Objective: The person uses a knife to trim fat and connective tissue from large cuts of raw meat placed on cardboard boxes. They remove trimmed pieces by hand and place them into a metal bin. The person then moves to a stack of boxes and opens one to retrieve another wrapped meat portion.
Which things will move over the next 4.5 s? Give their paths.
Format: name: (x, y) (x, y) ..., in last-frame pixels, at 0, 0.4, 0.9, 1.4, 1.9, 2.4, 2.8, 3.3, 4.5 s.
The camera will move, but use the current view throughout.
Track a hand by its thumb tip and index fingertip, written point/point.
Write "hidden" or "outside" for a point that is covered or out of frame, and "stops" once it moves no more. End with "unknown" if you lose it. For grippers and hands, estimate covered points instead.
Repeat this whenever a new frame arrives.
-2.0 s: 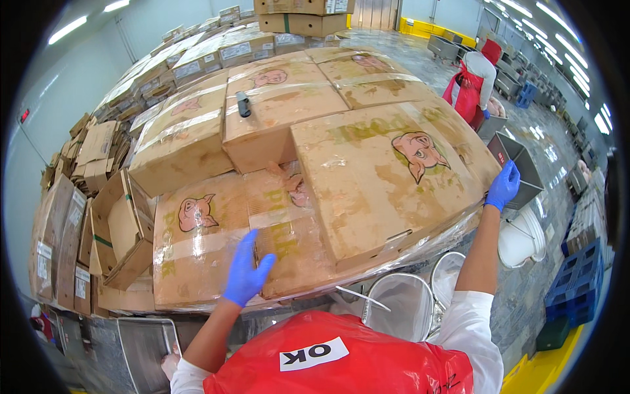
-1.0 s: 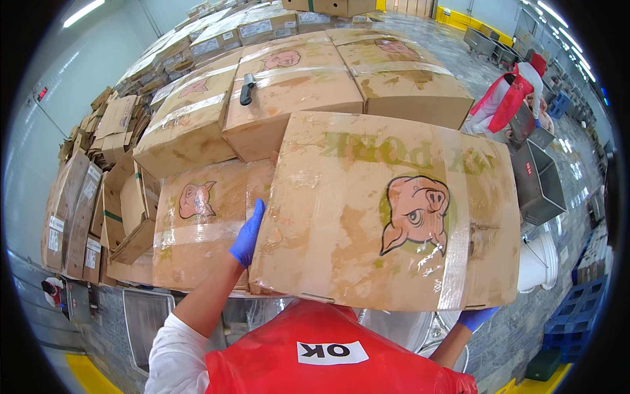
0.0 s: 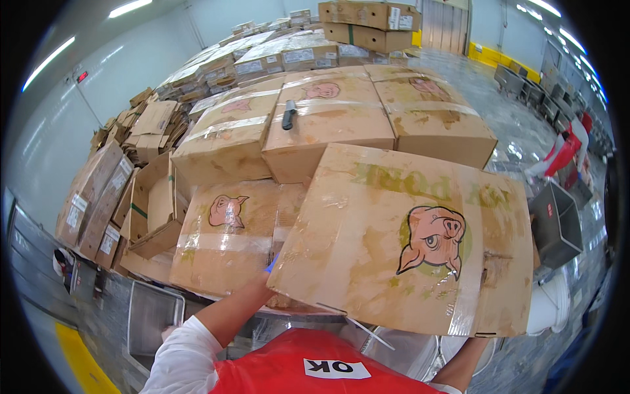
cardboard box with pig logo: (408, 241) (388, 264) (292, 298) (252, 171) (248, 195) (258, 219) (254, 219) (253, 197) (283, 265)
cardboard box half with green tape: hidden hidden hidden (227, 264) (193, 279) (185, 274) (180, 259) (210, 243) (217, 175)
black-handled knife: (288, 115) (288, 115) (288, 115) (288, 115) (288, 115) (288, 115) (286, 118) (303, 85) (184, 61)
left hand: (312, 250)/(322, 252) (284, 283)/(296, 281) (142, 317)/(144, 300) (111, 231)/(114, 223) (91, 247)/(74, 230) (140, 244)/(134, 215) (140, 224)/(136, 201) (147, 190)/(143, 174) (204, 205)/(180, 181)
right hand: (514, 302)/(508, 290) (500, 329)/(495, 313) (476, 354)/(469, 328) (406, 199)/(392, 187) (403, 222)/(394, 191) (309, 129)/(302, 109) (294, 137)/(285, 124) (329, 71)/(328, 65) outside/(183, 17)

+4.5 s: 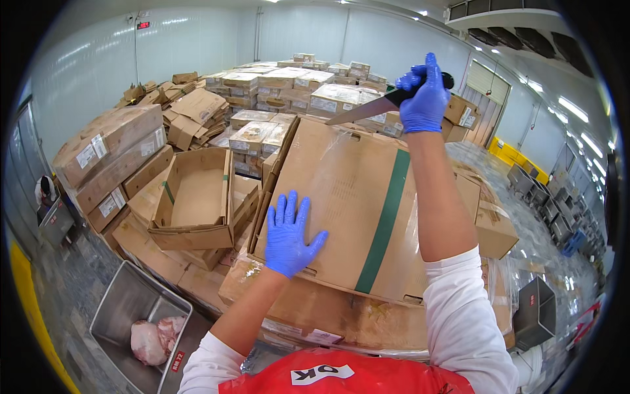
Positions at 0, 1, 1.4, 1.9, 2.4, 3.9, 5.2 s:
cardboard box with pig logo: (345, 305) (330, 313) stops
cardboard box half with green tape: (354, 212) (316, 233) (310, 238) (378, 234) (379, 226) (369, 246) (373, 213)
black-handled knife: (389, 100) (328, 284) (298, 312) (481, 340) (483, 289) (472, 296) (472, 296)
left hand: (322, 233)/(304, 199) (257, 199)/(261, 186) (275, 203)/(276, 191) (282, 196)/(284, 192) (255, 190)/(269, 199) (279, 237)/(295, 243) (196, 153)/(226, 152)
right hand: (433, 58)/(425, 72) (449, 286)/(410, 299) (326, 310)/(322, 322) (522, 340)/(505, 357) (506, 303)/(495, 294) (460, 251)/(472, 256) (577, 207)/(581, 195)

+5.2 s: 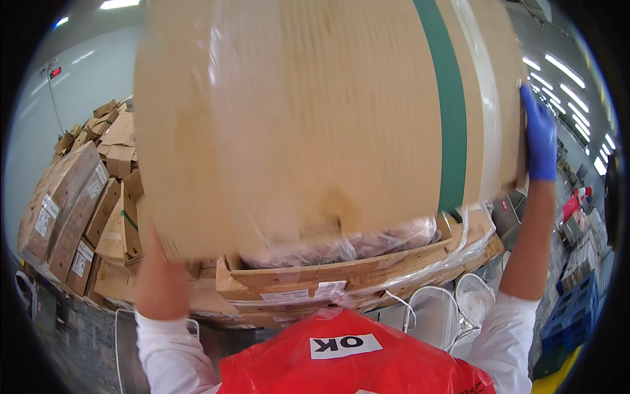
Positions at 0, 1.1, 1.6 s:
cardboard box half with green tape: (330, 118) (135, 196) (195, 179)
clear plastic meat wrap: (345, 246) (305, 217) (354, 203)
left hand: (145, 152)/(171, 143) (138, 200)/(127, 196) (323, 183)/(314, 174)
right hand: (507, 94)/(508, 85) (335, 226)/(338, 210) (348, 162)/(344, 158)

